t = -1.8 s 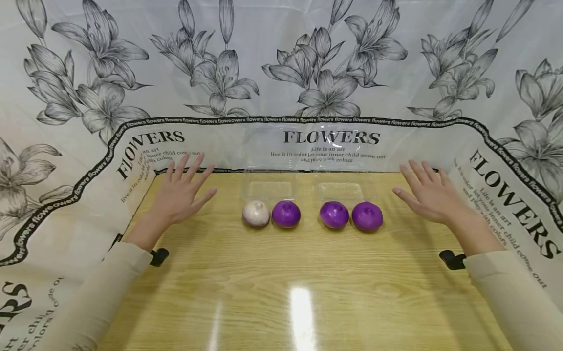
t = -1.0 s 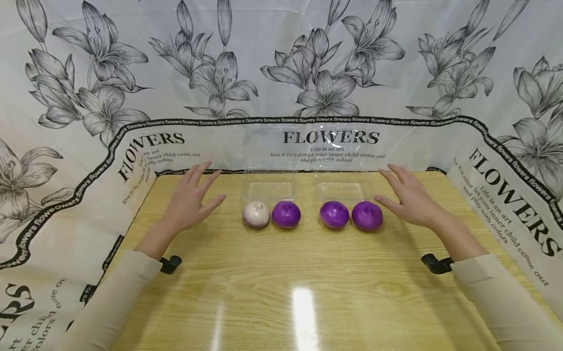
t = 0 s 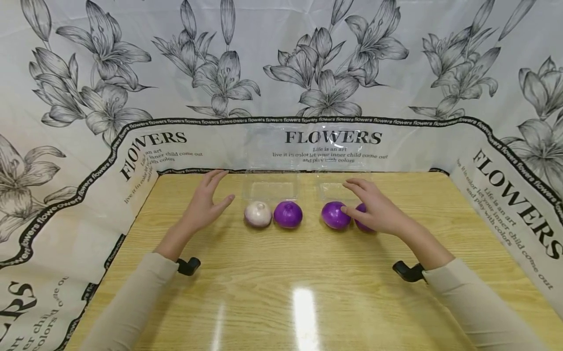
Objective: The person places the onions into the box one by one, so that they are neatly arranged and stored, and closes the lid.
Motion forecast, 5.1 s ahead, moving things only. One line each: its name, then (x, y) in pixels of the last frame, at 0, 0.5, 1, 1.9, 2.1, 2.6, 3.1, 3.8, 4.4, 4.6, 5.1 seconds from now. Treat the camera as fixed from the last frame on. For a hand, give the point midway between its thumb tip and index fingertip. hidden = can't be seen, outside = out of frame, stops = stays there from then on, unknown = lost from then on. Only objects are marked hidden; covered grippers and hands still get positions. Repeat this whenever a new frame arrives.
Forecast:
purple onion: (288, 214) (288, 214) (288, 214) (288, 214) (288, 214) (288, 214) (287, 215) (287, 216) (291, 214) (289, 210) (283, 199)
left hand: (240, 183) (243, 185) (245, 184) (245, 185) (246, 186) (250, 189) stops
right hand: (351, 196) (333, 200) (320, 206) (305, 213) (303, 213) (300, 212) (297, 210) (297, 211) (301, 208) (299, 205) (292, 195)

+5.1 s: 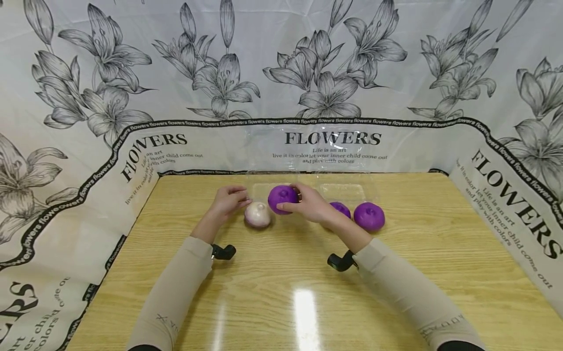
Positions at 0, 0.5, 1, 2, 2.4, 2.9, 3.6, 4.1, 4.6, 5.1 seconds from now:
purple onion: (283, 200) (279, 190) (272, 186) (266, 184) stops
right hand: (292, 195) (286, 187) (279, 184) (273, 181) (270, 183) (269, 187) (274, 186) (281, 183) (283, 191) (287, 204)

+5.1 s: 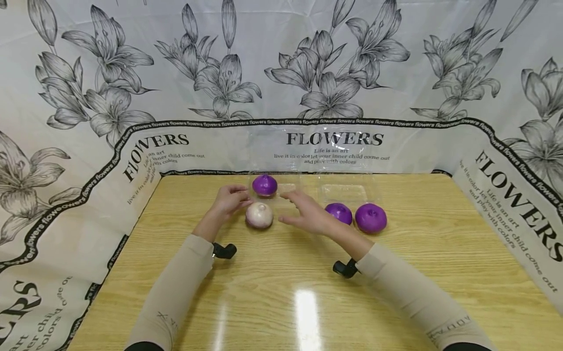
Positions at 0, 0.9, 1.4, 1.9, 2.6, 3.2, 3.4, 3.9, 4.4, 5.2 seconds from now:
white onion: (259, 215) (259, 215) (258, 215) (258, 214) (268, 214) (276, 209) (279, 207) (288, 200) (293, 192) (290, 182)
right hand: (288, 205) (273, 217) (265, 216) (266, 217) (277, 217) (285, 211) (287, 209) (295, 202) (302, 194) (298, 184)

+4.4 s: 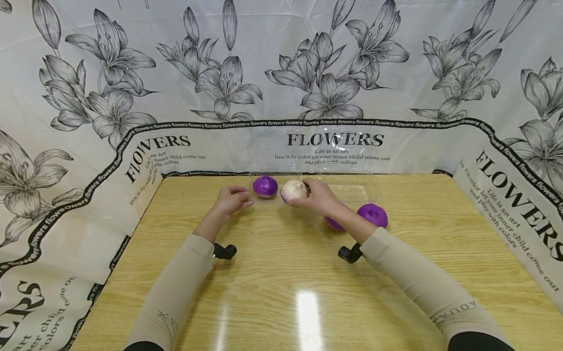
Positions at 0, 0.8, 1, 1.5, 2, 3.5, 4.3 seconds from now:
white onion: (294, 192) (291, 183) (290, 181) (288, 182) stops
right hand: (302, 195) (298, 184) (298, 182) (295, 186) (295, 190) (312, 150) (311, 154)

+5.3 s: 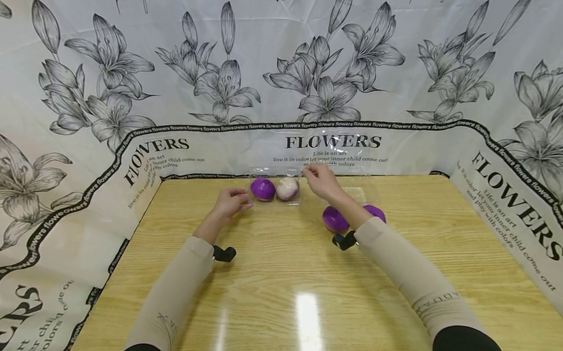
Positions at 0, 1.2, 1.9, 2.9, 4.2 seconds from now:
right hand: (311, 171) (311, 189) (309, 193) stops

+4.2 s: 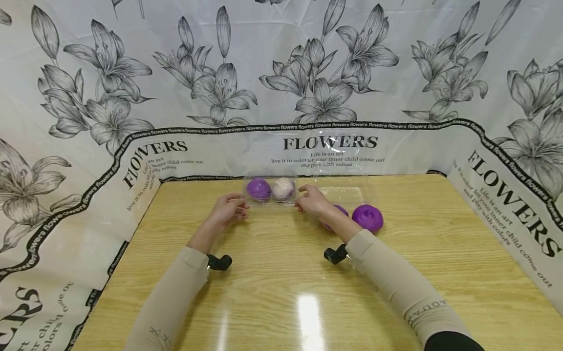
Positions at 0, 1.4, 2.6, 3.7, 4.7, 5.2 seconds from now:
left hand: (254, 198) (254, 192) (312, 187) (323, 189) (326, 193) (329, 195)
right hand: (306, 193) (325, 196) (377, 192) (380, 214) stops

